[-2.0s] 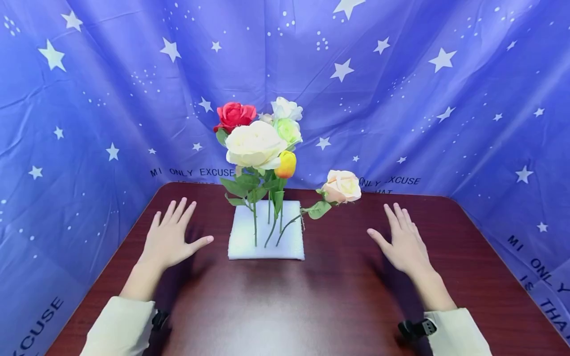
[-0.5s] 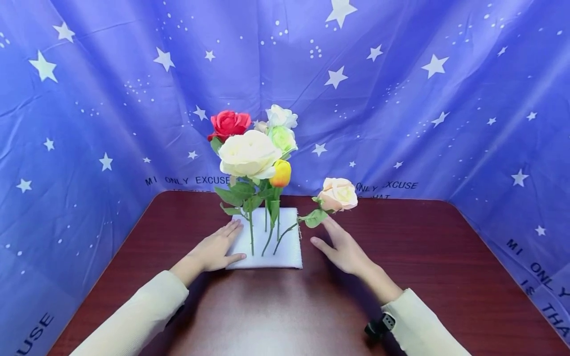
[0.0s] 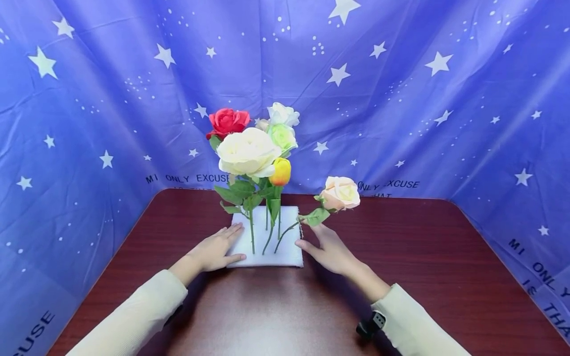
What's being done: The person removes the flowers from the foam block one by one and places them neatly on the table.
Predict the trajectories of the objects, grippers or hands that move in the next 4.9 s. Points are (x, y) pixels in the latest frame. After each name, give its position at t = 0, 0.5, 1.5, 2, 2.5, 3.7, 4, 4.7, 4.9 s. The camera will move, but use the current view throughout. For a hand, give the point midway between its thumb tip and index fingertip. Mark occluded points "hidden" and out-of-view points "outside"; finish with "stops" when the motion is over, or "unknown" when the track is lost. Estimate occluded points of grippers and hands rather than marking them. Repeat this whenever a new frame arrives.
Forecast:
peach rose: (339, 195) (335, 195) (332, 185) (346, 173) (364, 162) (396, 151) (403, 150) (407, 152) (410, 155)
right hand: (301, 231) (287, 234) (281, 228) (293, 219) (314, 215) (360, 215) (377, 217) (403, 222) (408, 225)

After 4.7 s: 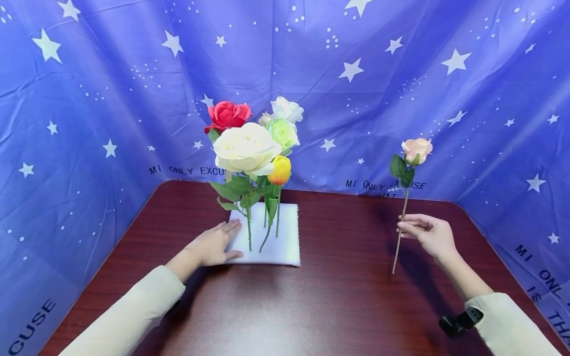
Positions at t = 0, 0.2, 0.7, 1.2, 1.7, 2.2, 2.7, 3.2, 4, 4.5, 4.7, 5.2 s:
peach rose: (416, 152) (419, 156) (412, 165) (412, 169) (411, 174) (410, 180) (412, 189) (411, 194) stops
right hand: (408, 223) (413, 226) (420, 232) (421, 234) (423, 236) (425, 241) (433, 245) (435, 246) (429, 239) (382, 227) (360, 227) (326, 228)

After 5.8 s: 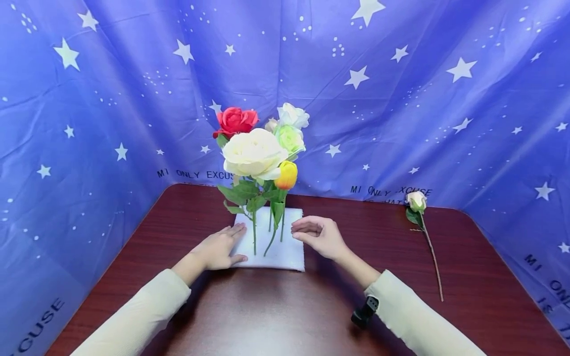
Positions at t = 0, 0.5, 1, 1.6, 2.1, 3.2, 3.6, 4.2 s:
yellow-orange tulip: (286, 176) (286, 176) (280, 178) (297, 172) (316, 146) (363, 113) (382, 124) (404, 137)
right hand: (297, 233) (275, 246) (270, 248) (275, 242) (286, 233) (339, 221) (363, 226) (392, 236)

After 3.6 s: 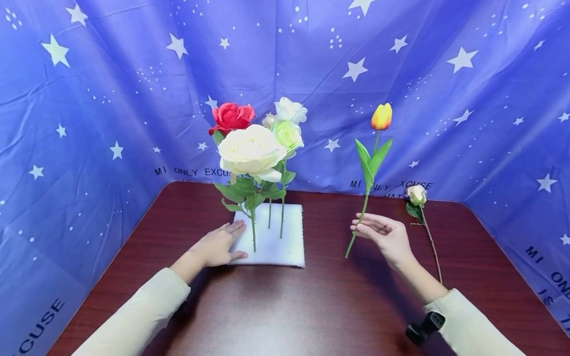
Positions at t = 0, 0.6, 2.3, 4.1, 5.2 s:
yellow-orange tulip: (381, 118) (404, 131) (418, 168) (396, 199) (395, 198)
right hand: (363, 222) (392, 231) (430, 251) (411, 247) (313, 231)

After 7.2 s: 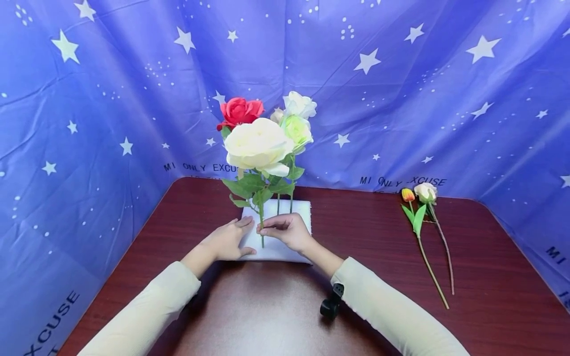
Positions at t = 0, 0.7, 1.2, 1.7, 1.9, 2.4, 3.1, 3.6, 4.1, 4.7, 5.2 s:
large cream-white rose: (258, 146) (287, 122) (322, 97) (356, 89) (369, 90) (411, 93) (432, 108) (424, 121) (413, 134) (409, 138) (413, 141)
right hand: (263, 231) (271, 222) (292, 217) (315, 213) (321, 215) (352, 217) (388, 224) (397, 231) (403, 237) (404, 240) (412, 241)

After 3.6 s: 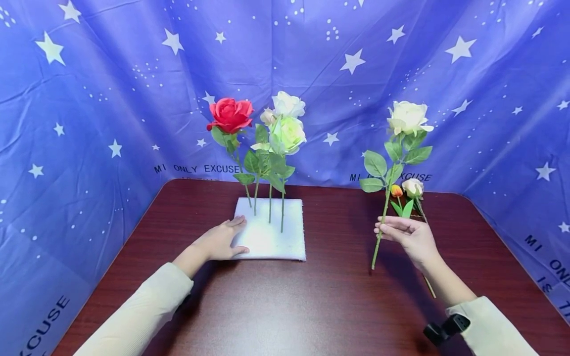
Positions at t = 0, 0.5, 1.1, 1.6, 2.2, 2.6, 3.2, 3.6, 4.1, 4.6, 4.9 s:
large cream-white rose: (408, 119) (397, 131) (394, 135) (398, 138) (391, 158) (388, 169) (381, 186) (387, 191) stops
right hand: (385, 225) (391, 230) (392, 234) (400, 235) (407, 248) (408, 253) (408, 266) (412, 267) (418, 262) (383, 234) (356, 224)

